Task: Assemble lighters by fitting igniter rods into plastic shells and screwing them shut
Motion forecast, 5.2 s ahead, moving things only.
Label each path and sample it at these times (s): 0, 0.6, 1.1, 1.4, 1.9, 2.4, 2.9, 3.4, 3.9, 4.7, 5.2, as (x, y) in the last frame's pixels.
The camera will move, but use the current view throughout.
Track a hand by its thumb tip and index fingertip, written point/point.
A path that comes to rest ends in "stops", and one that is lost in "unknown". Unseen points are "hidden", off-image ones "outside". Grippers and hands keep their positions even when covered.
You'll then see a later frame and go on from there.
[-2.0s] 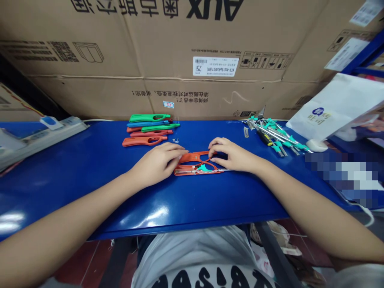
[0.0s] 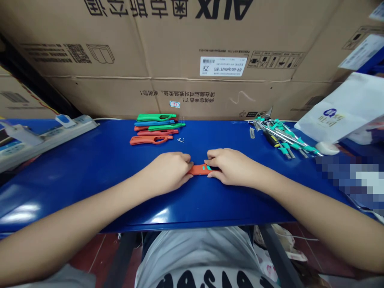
orange lighter shell cover half: (199, 169) (201, 164) (203, 158) (202, 165) (199, 167) (201, 169) (203, 171) (199, 162) (187, 147) (192, 160) (197, 161)
orange lighter body with igniter rod: (199, 171) (202, 165) (203, 160) (202, 166) (199, 169) (201, 170) (202, 172) (199, 163) (191, 148) (194, 160) (199, 161)
left hand: (189, 174)/(187, 174) (196, 167)/(190, 167) (194, 166)/(194, 163) (200, 161)/(191, 173) (203, 175)/(196, 174) (201, 175)/(201, 170) (200, 176)/(203, 172) (194, 166)/(196, 160) (181, 152)/(182, 149) (196, 166)/(188, 171) (197, 170)/(196, 163)
right hand: (209, 175)/(209, 170) (206, 167)/(210, 165) (213, 161)/(216, 163) (210, 161)/(207, 160) (211, 168)/(207, 163) (208, 180)/(206, 168) (206, 180)/(210, 175) (212, 168)/(219, 166) (226, 153)/(224, 145) (218, 163)/(215, 162) (218, 163)/(219, 164)

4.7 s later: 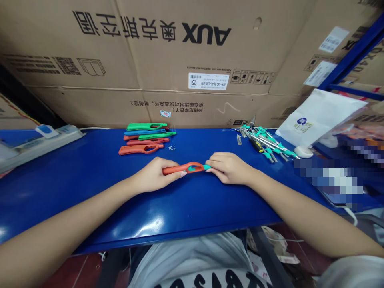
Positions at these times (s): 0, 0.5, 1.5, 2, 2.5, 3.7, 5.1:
orange lighter shell cover half: (183, 168) (188, 169) (191, 167) (192, 169) (197, 174) stops
orange lighter body with igniter rod: (185, 168) (190, 169) (195, 166) (196, 169) (199, 174) stops
black and yellow screwdriver: (255, 144) (255, 144) (250, 138) (254, 125) (197, 152) (213, 139) (222, 140)
small silver screw: hidden hidden hidden hidden (172, 150) (184, 146) (196, 151)
left hand: (187, 174)/(179, 179) (187, 178)/(187, 171) (180, 174)/(181, 167) (179, 178)/(181, 172) (189, 188)/(189, 175) (190, 188)/(190, 175) (181, 176)/(185, 154)
right hand: (207, 170)/(205, 169) (209, 170)/(210, 171) (252, 147)/(254, 142) (250, 123)/(254, 128) (201, 158)/(196, 151) (221, 135)/(219, 135) (231, 130)/(234, 138)

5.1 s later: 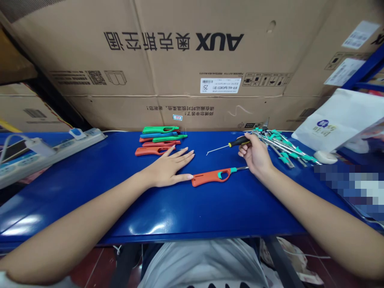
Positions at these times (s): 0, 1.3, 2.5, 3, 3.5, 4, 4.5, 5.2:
black and yellow screwdriver: (234, 143) (226, 150) (226, 147) (219, 151) (221, 151) (216, 155) (213, 158) (212, 161)
small silver screw: (208, 154) (198, 166) (200, 174) (200, 174) (201, 174) (197, 178) hidden hidden
left hand: (193, 178)/(196, 156) (199, 169)/(199, 170) (204, 176)/(203, 179) (209, 187)/(207, 185) (200, 185)/(201, 171) (201, 189)/(196, 181) (205, 196)/(195, 184) (202, 194)/(197, 183)
right hand: (243, 133)/(247, 141) (238, 137)/(231, 141) (239, 135)/(225, 134) (228, 142)/(215, 140) (227, 138)/(220, 136) (217, 152)/(214, 137) (213, 158)/(209, 143) (213, 161)/(207, 146)

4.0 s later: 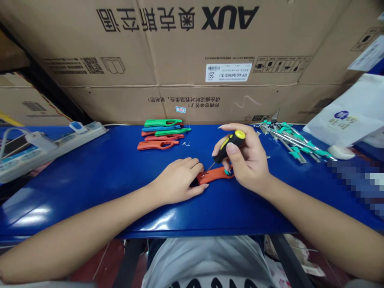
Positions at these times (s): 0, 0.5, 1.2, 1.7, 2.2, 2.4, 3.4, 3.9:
black and yellow screwdriver: (225, 150) (222, 153) (220, 156) (217, 158) (216, 156) (215, 156) (214, 157) (222, 166)
right hand: (227, 147)/(222, 130) (222, 153)/(217, 136) (222, 157)/(215, 140) (214, 161)/(212, 137) (210, 166)/(205, 140) (212, 163)/(205, 141) (221, 157)/(206, 135) (212, 170)/(209, 154)

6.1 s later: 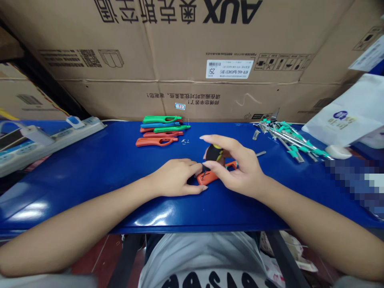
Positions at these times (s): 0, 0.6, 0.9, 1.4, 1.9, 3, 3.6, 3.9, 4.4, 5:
black and yellow screwdriver: (212, 155) (214, 153) (215, 153) (214, 163) (209, 157) (216, 157) (212, 160) (213, 162) (215, 150) (220, 158)
right hand: (209, 164)/(203, 138) (215, 153)/(205, 131) (209, 160)/(210, 134) (205, 171)/(198, 151) (213, 162)/(196, 139) (207, 164)/(203, 142) (205, 169)/(201, 152) (204, 173)/(201, 155) (207, 165)/(205, 142) (214, 163)/(199, 148)

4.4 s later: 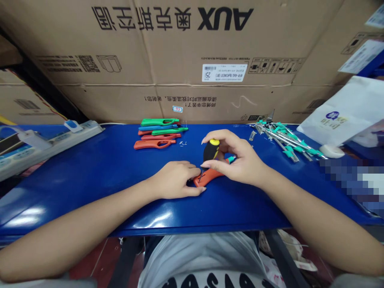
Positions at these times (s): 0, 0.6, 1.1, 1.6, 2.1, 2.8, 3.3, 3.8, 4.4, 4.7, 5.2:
orange lighter shell cover half: (209, 175) (205, 177) (207, 175) (209, 171) (211, 155) (211, 125) (214, 124) (216, 124) (211, 124) stops
orange lighter body with igniter rod: (211, 176) (206, 178) (214, 170) (213, 170) (216, 156) (214, 125) (218, 124) (219, 124) (214, 124) stops
black and yellow screwdriver: (210, 152) (215, 160) (215, 162) (244, 132) (262, 133) (270, 143) (276, 156) (276, 156) hidden hidden hidden
left hand: (204, 190)/(191, 184) (202, 186)/(194, 182) (201, 185)/(196, 180) (197, 183)/(195, 174) (204, 157)/(211, 157) (206, 128)/(211, 126) (215, 129)/(215, 123) (217, 129)/(216, 122) (166, 120)/(164, 120) (164, 126)/(163, 125) (169, 125)/(166, 127)
right hand: (203, 166)/(201, 144) (209, 164)/(195, 151) (204, 170)/(194, 156) (244, 116)/(247, 121) (255, 135)/(259, 128) (264, 145)/(262, 142) (264, 147)/(263, 143) (265, 147)/(264, 145) (265, 129)/(266, 134) (252, 134)/(254, 142) (251, 135)/(253, 144)

